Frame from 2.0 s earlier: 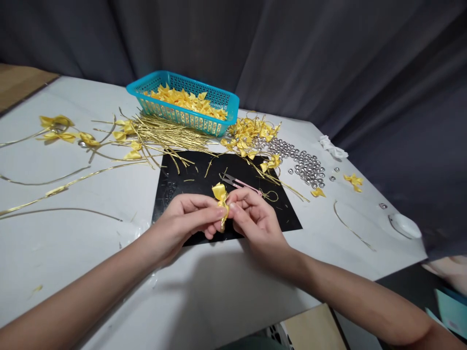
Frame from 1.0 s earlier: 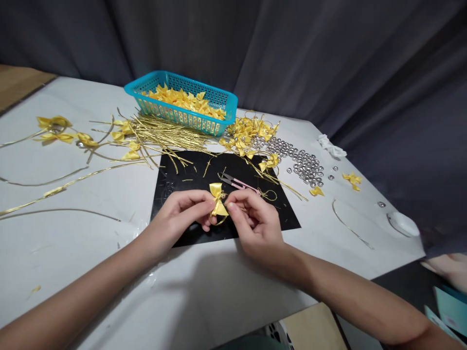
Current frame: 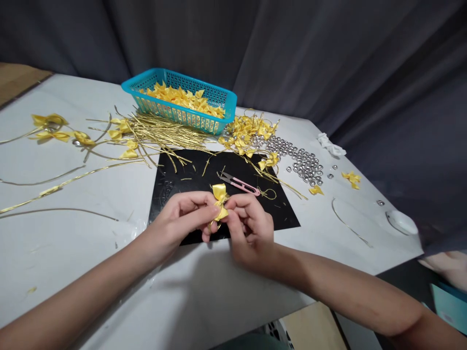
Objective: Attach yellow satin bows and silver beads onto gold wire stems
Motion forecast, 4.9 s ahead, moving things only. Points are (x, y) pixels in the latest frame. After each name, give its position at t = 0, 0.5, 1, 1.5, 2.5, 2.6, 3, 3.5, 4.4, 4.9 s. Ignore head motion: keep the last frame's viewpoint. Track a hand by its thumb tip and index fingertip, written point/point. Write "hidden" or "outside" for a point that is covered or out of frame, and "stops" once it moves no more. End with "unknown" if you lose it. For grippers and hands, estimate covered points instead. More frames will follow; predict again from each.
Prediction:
left hand: (227, 209)/(219, 226) (229, 213)/(221, 225) (229, 217)/(225, 233) (230, 217)/(226, 233) (223, 210)/(219, 226) (223, 210)/(219, 226) (216, 209)/(211, 225) (222, 211)/(213, 226) (221, 210)/(217, 222) (219, 204)/(215, 220)
right hand: (228, 213)/(225, 214) (230, 213)/(225, 212) (232, 216)/(221, 217) (235, 217)/(219, 219) (233, 211)/(218, 214) (233, 210)/(217, 213) (229, 209)/(218, 214) (229, 211)/(216, 216) (223, 207)/(216, 209) (223, 207)/(215, 208)

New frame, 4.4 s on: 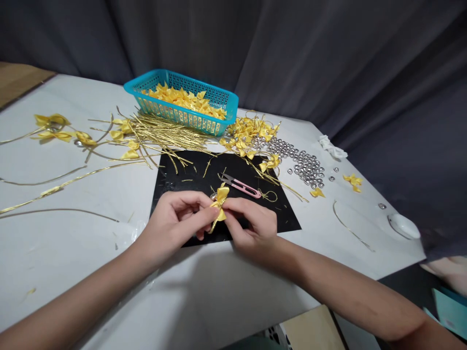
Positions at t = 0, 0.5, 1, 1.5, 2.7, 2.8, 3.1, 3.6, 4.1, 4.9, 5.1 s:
yellow satin bow with gold wire loop: (220, 204) (218, 203) (216, 199) (217, 202) (217, 199) (216, 198) (218, 200) (215, 199) (215, 197) stops
left hand: (222, 213)/(218, 225) (219, 207)/(216, 223) (218, 206)/(210, 221) (217, 207)/(213, 222) (222, 207)/(214, 224) (223, 208)/(218, 223) (224, 214)/(221, 225) (223, 210)/(219, 222) (216, 197)/(219, 213) (219, 205)/(212, 220) (217, 206)/(212, 221)
right hand: (223, 210)/(217, 212) (224, 209)/(216, 210) (231, 207)/(222, 209) (233, 210)/(223, 211) (232, 206)/(224, 210) (233, 204)/(226, 209) (234, 206)/(225, 212) (225, 205)/(222, 207) stops

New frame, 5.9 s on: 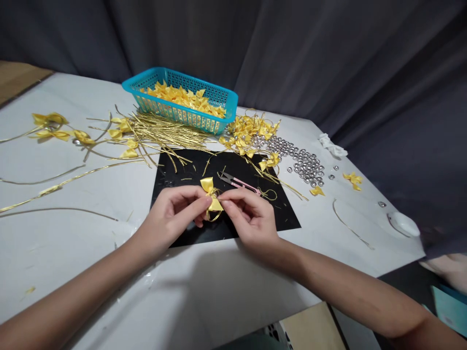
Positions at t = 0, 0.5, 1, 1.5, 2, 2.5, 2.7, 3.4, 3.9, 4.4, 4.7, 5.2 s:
yellow satin bow with gold wire loop: (212, 195) (212, 196) (214, 198) (213, 200) (210, 200) (211, 205) (213, 205) (218, 224) (217, 215) (219, 213) stops
needle with yellow thread: hidden hidden hidden hidden hidden hidden hidden hidden hidden (234, 206) (244, 206) (261, 203)
left hand: (213, 199)/(206, 220) (213, 200)/(207, 219) (217, 204)/(207, 221) (217, 204)/(204, 222) (212, 203)/(204, 218) (217, 210)/(209, 224) (216, 208)/(209, 223) (230, 218)/(218, 235) (225, 213)/(211, 229) stops
right hand: (225, 203)/(218, 205) (224, 203)/(217, 204) (223, 208)/(217, 210) (222, 207)/(212, 211) (222, 207)/(214, 209) (219, 211)/(211, 214) (224, 208)/(219, 205) (217, 206)/(216, 213) (220, 201)/(219, 208) (248, 178)/(248, 182) (267, 170)/(271, 175) (284, 163)/(287, 165)

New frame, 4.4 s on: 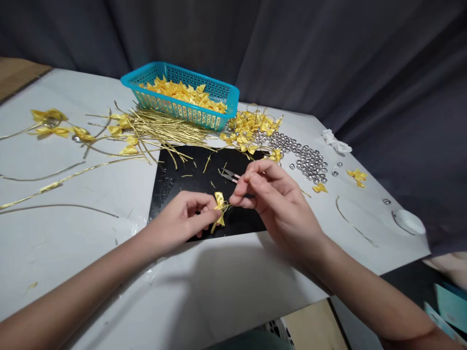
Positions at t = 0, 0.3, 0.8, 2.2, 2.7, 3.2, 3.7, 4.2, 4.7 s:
needle with yellow thread: (235, 202) (245, 202) (263, 200) (276, 222) (235, 230) (223, 228) (308, 190) hidden hidden
left hand: (227, 210)/(212, 226) (229, 210)/(213, 227) (227, 209)/(213, 225) (225, 209)/(213, 226) (219, 208)/(217, 220) (217, 207)/(211, 224) (220, 211)/(210, 225) (221, 209)/(212, 227) (225, 204)/(210, 225)
right hand: (250, 174)/(249, 178) (269, 165)/(273, 170) (287, 159)/(290, 160) (320, 158)/(333, 160) (238, 195)/(239, 197) (218, 212)/(225, 213) (331, 143)/(334, 149) (223, 216)/(225, 222) (224, 213)/(227, 219)

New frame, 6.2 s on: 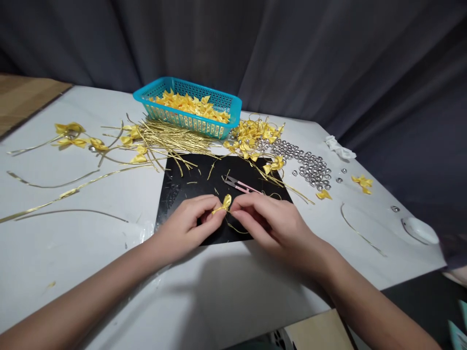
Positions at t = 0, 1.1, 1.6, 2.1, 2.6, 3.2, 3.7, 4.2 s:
yellow satin bow with gold wire loop: (225, 205) (222, 204) (222, 204) (222, 204) (222, 203) (226, 209) (233, 230) (225, 205)
needle with yellow thread: (237, 229) (234, 218) (227, 220) (225, 223) (223, 224) (233, 226) (242, 234) (234, 219)
left hand: (226, 210)/(211, 229) (224, 201)/(211, 221) (222, 200)/(212, 219) (222, 201)/(215, 220) (222, 200)/(215, 219) (226, 210)/(215, 230) (237, 228)/(222, 247) (226, 205)/(217, 224)
right hand: (237, 212)/(231, 215) (241, 214)/(232, 216) (234, 223)/(225, 224) (231, 227)/(221, 228) (230, 230)/(218, 230) (238, 218)/(230, 220) (232, 211)/(233, 216) (239, 207)/(236, 211)

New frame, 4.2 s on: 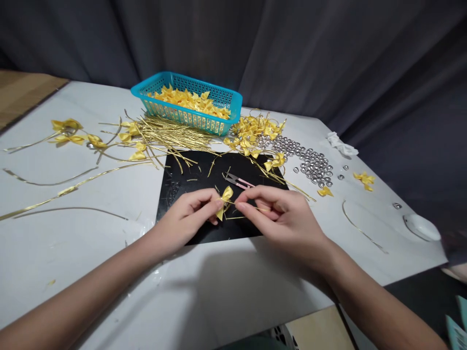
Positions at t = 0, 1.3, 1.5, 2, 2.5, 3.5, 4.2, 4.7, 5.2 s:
yellow satin bow with gold wire loop: (225, 202) (224, 202) (226, 203) (227, 212) (230, 213) stops
needle with yellow thread: (235, 216) (226, 212) (228, 213) (231, 218) (235, 224) (242, 209) (264, 212) (285, 214) (285, 208)
left hand: (226, 202)/(217, 221) (224, 199)/(216, 217) (226, 202)/(215, 220) (229, 208)/(216, 227) (232, 216)/(214, 233) (229, 221)/(212, 235) (230, 223)/(215, 238) stops
right hand: (239, 204)/(237, 208) (225, 220)/(224, 222) (227, 217)/(223, 217) (228, 210)/(224, 202) (236, 202)/(237, 208) (252, 189)/(251, 195) (294, 170)/(297, 182) (312, 178)/(298, 182) (312, 178)/(330, 164)

